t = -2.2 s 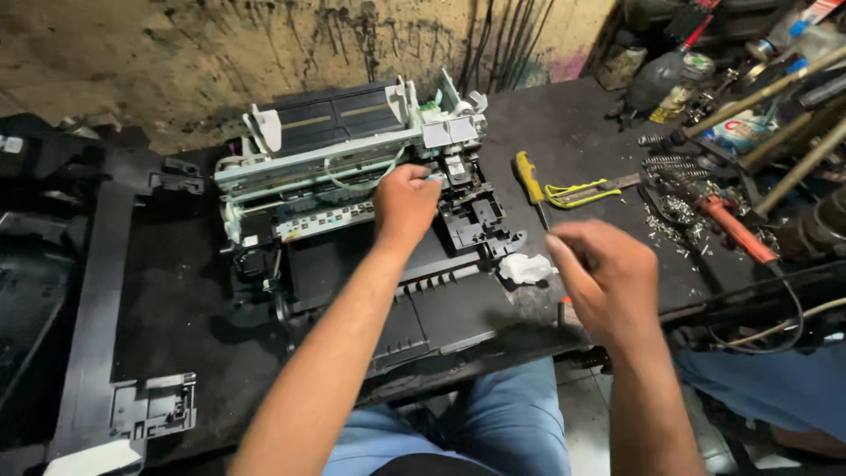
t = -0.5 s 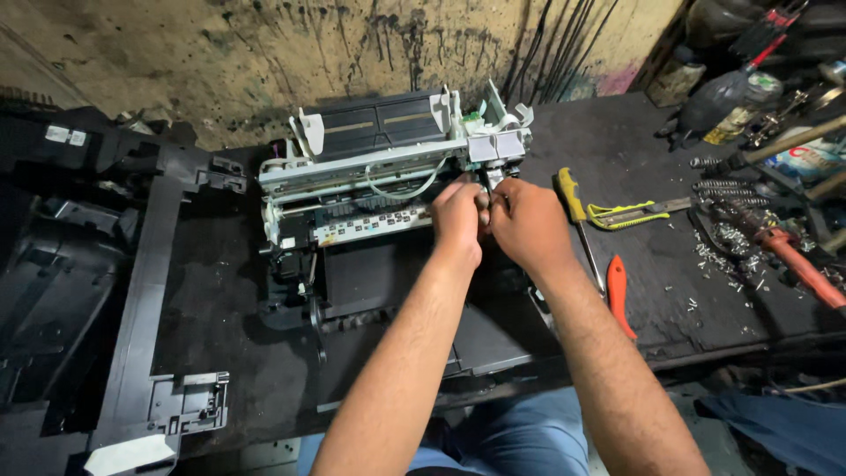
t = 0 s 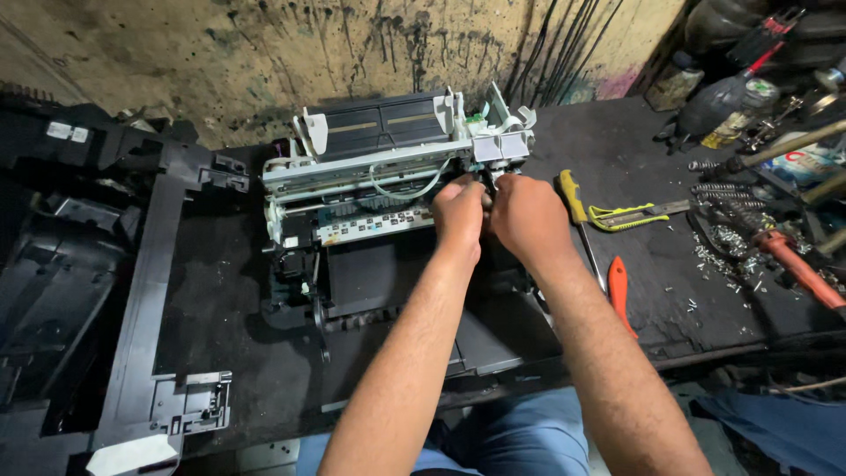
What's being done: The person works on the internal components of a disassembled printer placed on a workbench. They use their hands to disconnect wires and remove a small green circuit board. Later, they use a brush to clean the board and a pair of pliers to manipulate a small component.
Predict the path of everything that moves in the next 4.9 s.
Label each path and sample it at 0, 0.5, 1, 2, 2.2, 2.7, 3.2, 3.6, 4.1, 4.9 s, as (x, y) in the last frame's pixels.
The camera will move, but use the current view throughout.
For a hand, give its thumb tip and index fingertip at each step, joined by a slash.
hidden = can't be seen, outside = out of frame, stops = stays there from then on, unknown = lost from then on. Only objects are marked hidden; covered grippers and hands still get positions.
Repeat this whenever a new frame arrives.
disassembled printer chassis: (410, 231) (410, 231) (410, 231) (410, 231) (408, 226) (410, 230) (410, 232) (416, 230) (418, 234) (432, 259)
thin metal pick tool: hidden hidden hidden hidden (500, 202) (544, 225) (434, 190) (479, 405) (481, 380) (481, 321)
ink cartridge carriage with gray flaps: (497, 168) (497, 168) (497, 168) (497, 168) (497, 168) (497, 168) (418, 184) (440, 206) stops
left hand: (483, 189)/(486, 186) (473, 184)/(462, 182) (475, 192)/(460, 171) (461, 206)/(466, 196) (461, 175)/(450, 140) (463, 151)/(453, 160) (384, 163)/(372, 169) (347, 166)/(348, 151) (352, 168)/(347, 161) (371, 203)/(359, 201)
right hand: (504, 199)/(501, 197) (503, 192)/(492, 189) (493, 189)/(499, 199) (487, 176)/(491, 172) (525, 220)/(538, 228) (557, 244)/(547, 235) (411, 223)/(446, 210) (472, 428)/(474, 368) (506, 371)/(485, 345) (557, 363)/(574, 366)

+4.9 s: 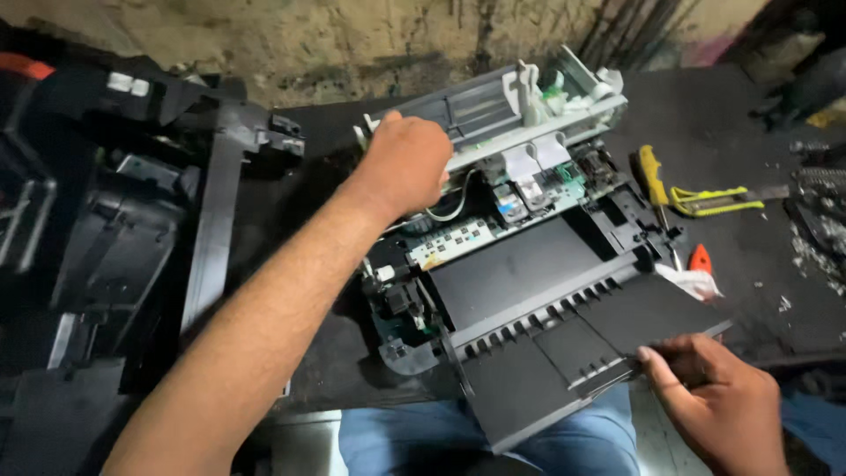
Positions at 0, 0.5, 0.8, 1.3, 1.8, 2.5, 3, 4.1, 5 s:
thin metal pick tool: (568, 311) (574, 269) (511, 197) (510, 199) (501, 196) (511, 242) (518, 277) hidden hidden
left hand: (440, 176)/(428, 173) (473, 196)/(474, 166) (480, 194)/(479, 173) (483, 184)/(477, 172) (480, 191)/(475, 173) (471, 188)/(478, 168) (488, 196)/(482, 175) (475, 188)/(481, 172) (483, 164)/(491, 164)
right hand: (646, 359)/(663, 363) (587, 292)/(593, 291) (512, 223)/(507, 218) (519, 213)/(506, 203) (520, 219)/(501, 203) (513, 212)/(498, 205) (501, 216)/(502, 222) (479, 218)/(481, 206) (548, 220)/(543, 203)

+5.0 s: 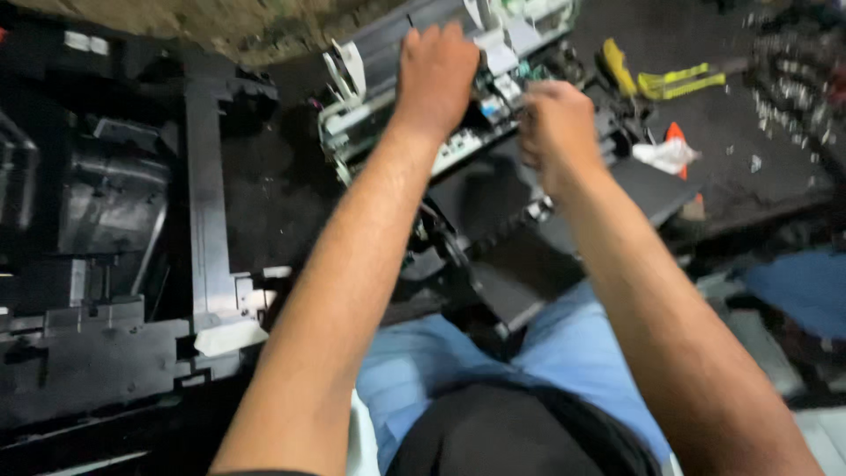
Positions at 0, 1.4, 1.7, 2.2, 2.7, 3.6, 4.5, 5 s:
ink cartridge carriage with gray flaps: (500, 79) (516, 71) (512, 70) (504, 57) (512, 61) (525, 67) (523, 58) (527, 67)
left hand: (457, 68)/(464, 67) (500, 102)/(505, 89) (494, 106)/(488, 82) (479, 97)/(490, 92) (482, 97)/(484, 117) (493, 98)/(488, 87) (490, 101)/(488, 85) (497, 90)/(509, 110)
right hand: (526, 102)/(519, 89) (523, 101)/(510, 99) (517, 94)/(500, 92) (499, 92)/(504, 96) (517, 85)/(511, 80) (506, 99)/(507, 87) (506, 97)/(514, 92) (543, 88)/(543, 83)

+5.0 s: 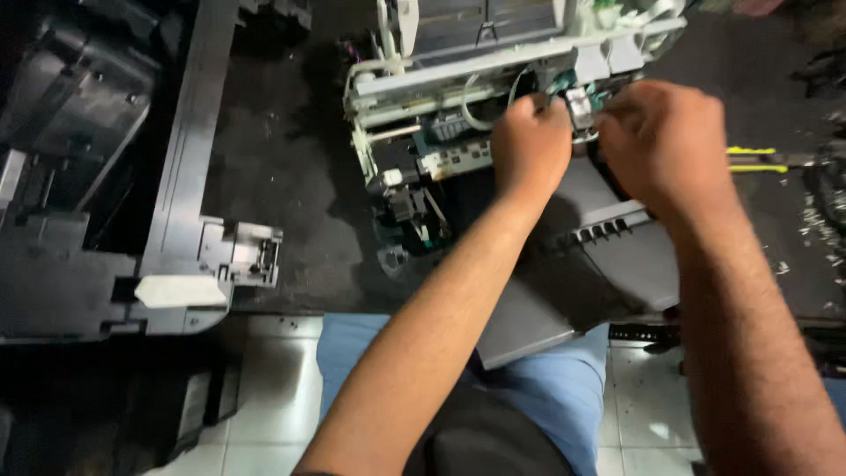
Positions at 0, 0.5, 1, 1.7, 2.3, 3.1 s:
left hand: (552, 107)/(556, 134) (567, 85)/(569, 105) (576, 116)/(568, 107) (550, 58)/(536, 50) (546, 59)/(534, 62) (550, 58)/(547, 61)
right hand: (604, 123)/(605, 116) (609, 120)/(594, 111) (609, 119)/(597, 113) (573, 125)/(562, 97) (574, 119)/(562, 91) (568, 116)/(554, 92)

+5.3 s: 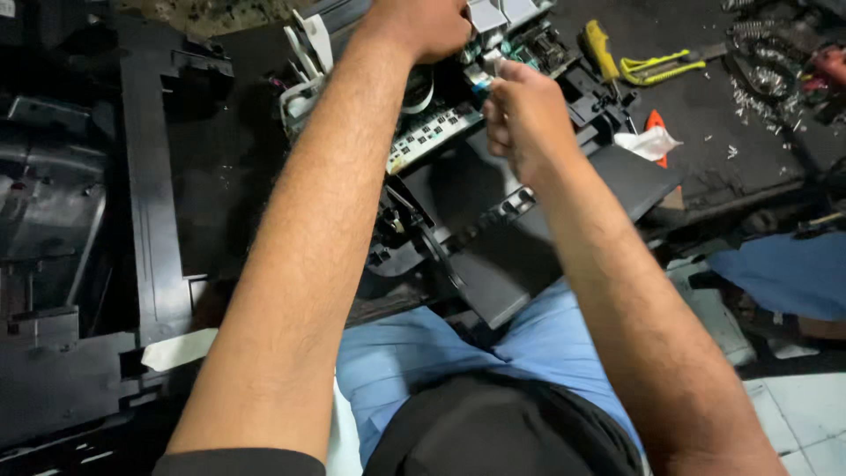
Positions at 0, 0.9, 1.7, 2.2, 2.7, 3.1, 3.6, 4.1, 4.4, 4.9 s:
left hand: (453, 28)/(455, 27) (480, 70)/(472, 71) (486, 70)/(485, 57) (476, 80)/(478, 54) (473, 59)/(470, 59) (471, 56)/(475, 64) (482, 65)/(488, 69) (483, 54)/(491, 68) (479, 62)/(484, 75) (478, 55)/(482, 70)
right hand: (495, 84)/(483, 66) (527, 75)/(518, 66) (533, 47)/(512, 43) (519, 30)/(508, 47) (510, 45)/(507, 55) (514, 38)/(494, 42) (545, 44)/(526, 41) (532, 66)/(516, 57) (532, 62)/(518, 64) (518, 65)/(506, 67)

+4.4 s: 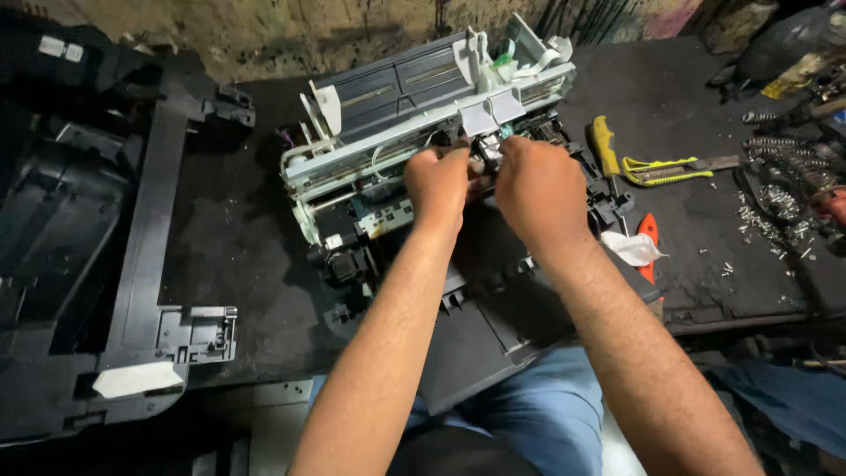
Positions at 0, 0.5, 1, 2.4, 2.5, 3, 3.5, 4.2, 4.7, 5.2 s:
right hand: (515, 159)/(504, 157) (503, 158)/(493, 157) (520, 154)/(500, 144) (512, 149)/(502, 147) (510, 147)/(498, 143) (499, 150)/(491, 144) (498, 153)/(489, 149) (494, 146)/(491, 148) (490, 141)/(481, 137) (509, 162)/(501, 145)

